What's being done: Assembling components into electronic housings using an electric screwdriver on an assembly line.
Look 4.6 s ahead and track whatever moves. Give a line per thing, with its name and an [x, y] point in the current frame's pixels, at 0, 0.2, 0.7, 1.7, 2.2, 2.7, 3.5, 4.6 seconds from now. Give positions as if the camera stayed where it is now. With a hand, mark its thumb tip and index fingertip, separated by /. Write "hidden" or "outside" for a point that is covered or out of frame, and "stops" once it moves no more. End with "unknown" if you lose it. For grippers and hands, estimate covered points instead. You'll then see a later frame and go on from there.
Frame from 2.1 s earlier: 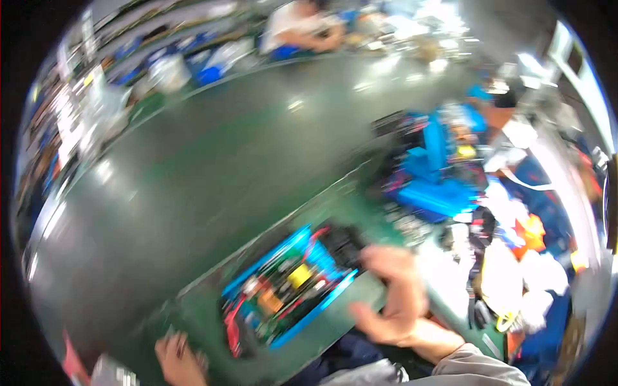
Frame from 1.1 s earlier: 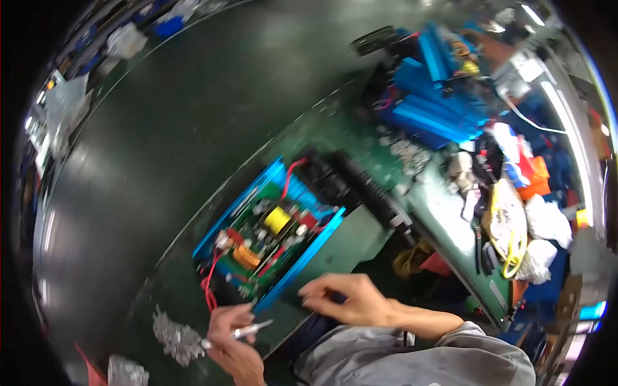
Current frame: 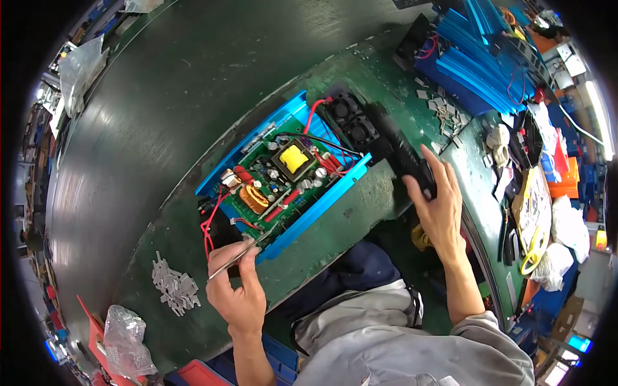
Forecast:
black electric screwdriver: [401, 150] [407, 219] [330, 272] [346, 282] [349, 283] [345, 285] [336, 282] [388, 246]
metal tweezers: [237, 258] [245, 254] [232, 250] [251, 255] [263, 256] [253, 254] hidden [217, 305]
left hand: [244, 253]/[241, 248] [251, 247]/[245, 243] [227, 242]/[219, 235] [258, 248]/[249, 246] [267, 250]/[260, 245] [277, 255]/[269, 234] [255, 247]/[245, 241] [187, 282]/[178, 274]
right hand: [408, 183]/[422, 151] [405, 260]/[399, 241] [358, 293]/[347, 277] [369, 269]/[337, 307] [376, 292]/[344, 304] [371, 289]/[351, 305] [364, 286]/[343, 288] [406, 251]/[378, 250]

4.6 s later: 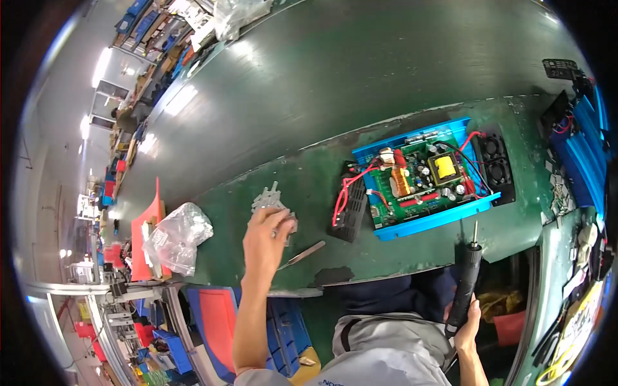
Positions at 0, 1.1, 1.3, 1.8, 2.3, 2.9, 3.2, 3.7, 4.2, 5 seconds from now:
blue inverter housing with circuit board: [425, 179] [425, 179] [425, 179] [425, 176] [425, 173] [420, 180] [420, 180] [420, 180] [420, 180] [404, 169]
black electric screwdriver: [464, 287] [435, 282] [435, 274] [445, 292] [449, 292] [458, 299] [468, 293] [459, 293] [428, 284] [431, 292]
left hand: [284, 223]/[280, 213] [411, 190]/[413, 183] [410, 189]/[414, 182] [418, 211]/[424, 205] [423, 210]/[430, 207] [394, 200]/[401, 190] [259, 220]/[256, 211] [254, 224]/[254, 220] [399, 195]/[402, 189] [408, 204]/[412, 199]
right hand: [476, 299]/[453, 288] [447, 304]/[434, 290] [448, 299]/[434, 287] [462, 294]/[420, 304] [467, 297]/[423, 308] [477, 311]/[442, 312] [482, 309]/[451, 302] [471, 313]/[444, 303] [439, 305]/[429, 292] [454, 292]/[409, 299]

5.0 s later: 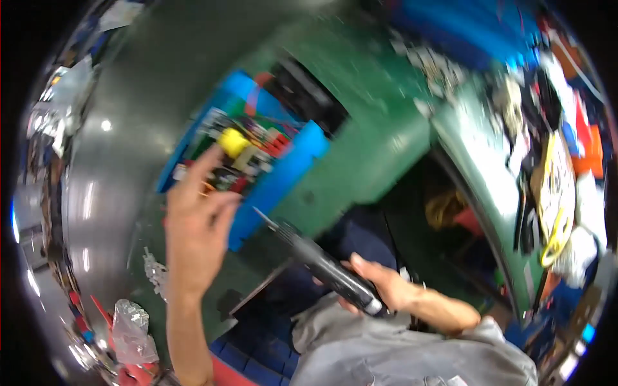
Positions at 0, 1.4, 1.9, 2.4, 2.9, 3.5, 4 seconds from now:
blue inverter housing with circuit board: [239, 157] [265, 174] [179, 76] stops
blue inverter housing with circuit board: hidden hidden hidden outside outside [275, 75] [246, 183]
black electric screwdriver: [326, 267] [336, 266] [333, 68] stops
black twin-fan end panel: hidden hidden outside [527, 54] [512, 37] [303, 195] hidden
left hand: [229, 204]/[229, 197] [243, 215]/[229, 206] [226, 121]/[221, 110] [230, 153]/[232, 146] [227, 153]/[229, 146] [196, 177]/[205, 163] [187, 237]/[191, 224]
right hand: [353, 253]/[316, 282] [364, 260]/[338, 279] [399, 122]/[405, 61] unknown

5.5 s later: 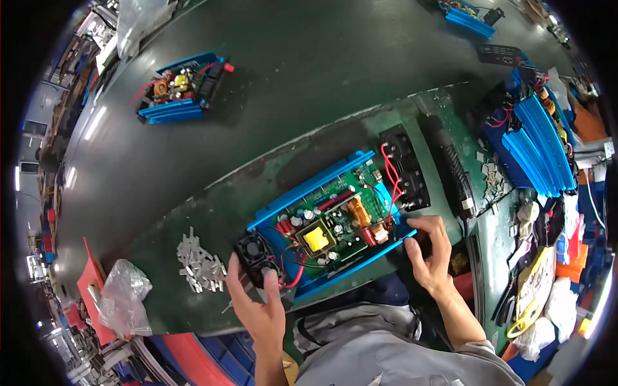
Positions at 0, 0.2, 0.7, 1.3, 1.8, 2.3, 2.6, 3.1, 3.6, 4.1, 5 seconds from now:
blue inverter housing with circuit board: [330, 224] [329, 229] [318, 221] [323, 217] stops
blue inverter housing with circuit board: [469, 18] [469, 18] [469, 18] [469, 18] [469, 18] [469, 18] [469, 18] [469, 18] [418, 14] [411, 14] outside
metal tweezers: [228, 307] [228, 307] [228, 307] [228, 307] [228, 307] [228, 307] [247, 295] hidden hidden hidden hidden
black twin-fan end panel: [257, 259] [256, 267] [247, 256] [315, 306] [247, 272] [251, 253] stops
left hand: [264, 275]/[230, 259] [276, 273]/[230, 254] [260, 268]/[219, 248] [294, 305]/[286, 296] [269, 280]/[238, 276] [245, 268]/[217, 251] [242, 297]/[231, 288] [244, 294]/[234, 284] [253, 296]/[246, 286] [249, 294]/[244, 286] [252, 290]/[249, 283]
right hand: [407, 241]/[411, 223] [395, 249]/[404, 226] [393, 239]/[402, 220] [332, 243]/[313, 206] [305, 235]/[295, 230] [325, 311]/[295, 293] outside [372, 84]/[365, 65] [440, 33]/[437, 17] [426, 35]/[424, 20] [471, 10]/outside

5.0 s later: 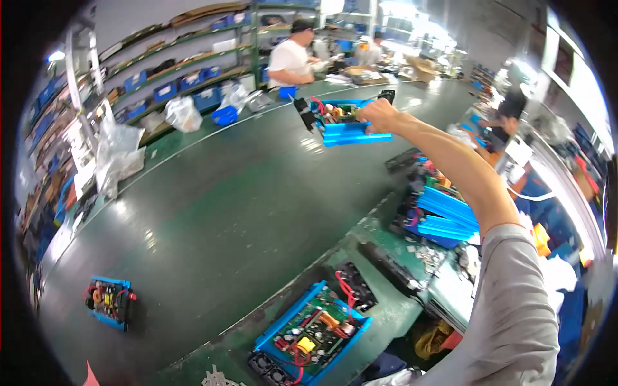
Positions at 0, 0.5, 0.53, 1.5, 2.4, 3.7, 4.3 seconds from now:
blue inverter housing with circuit board: [351, 123] [459, 166] [459, 169] [455, 190] [455, 173] stops
right hand: [367, 136]/[364, 123] [448, 165]/[451, 156] [448, 169]/[451, 160] [434, 160]/[439, 161] [388, 304]/[383, 301] [378, 340]/[381, 325] outside

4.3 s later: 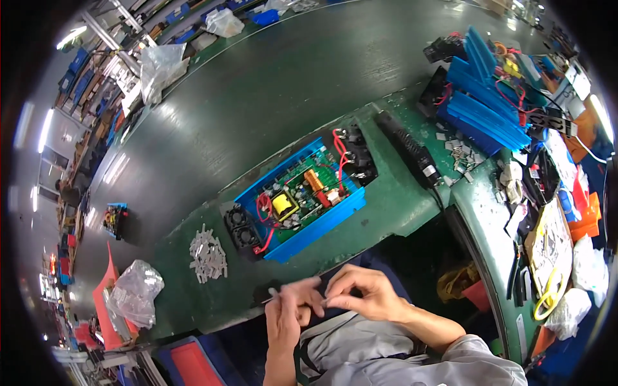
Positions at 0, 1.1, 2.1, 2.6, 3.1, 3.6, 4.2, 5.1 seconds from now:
blue inverter housing with circuit board: [298, 199] [298, 199] [298, 199] [298, 199] [298, 199] [298, 199] [298, 199] [304, 213]
black electric screwdriver: [410, 149] [410, 149] [354, 281] [347, 278] [356, 287] [368, 291] [370, 293] [357, 298]
metal tweezers: [280, 296] [275, 265] [260, 229] [259, 232] [269, 242] [287, 258] [287, 259] [269, 283]
small metal clamp plate: [323, 302] [309, 258] hidden hidden hidden [318, 229] [318, 231] hidden
left hand: [286, 290]/[309, 283] [271, 265]/[269, 261] [268, 224]/[263, 219] [269, 227]/[264, 220] [282, 234]/[279, 230] [298, 251]/[291, 240] [301, 251]/[296, 241] [273, 269]/[267, 263]
right hand: [330, 305]/[327, 296] [398, 213]/[399, 199] [365, 315]/[367, 290] [362, 313]/[366, 283] [377, 282]/[349, 309] [396, 288]/[370, 319] [398, 286]/[368, 323] [368, 324]/[361, 322]

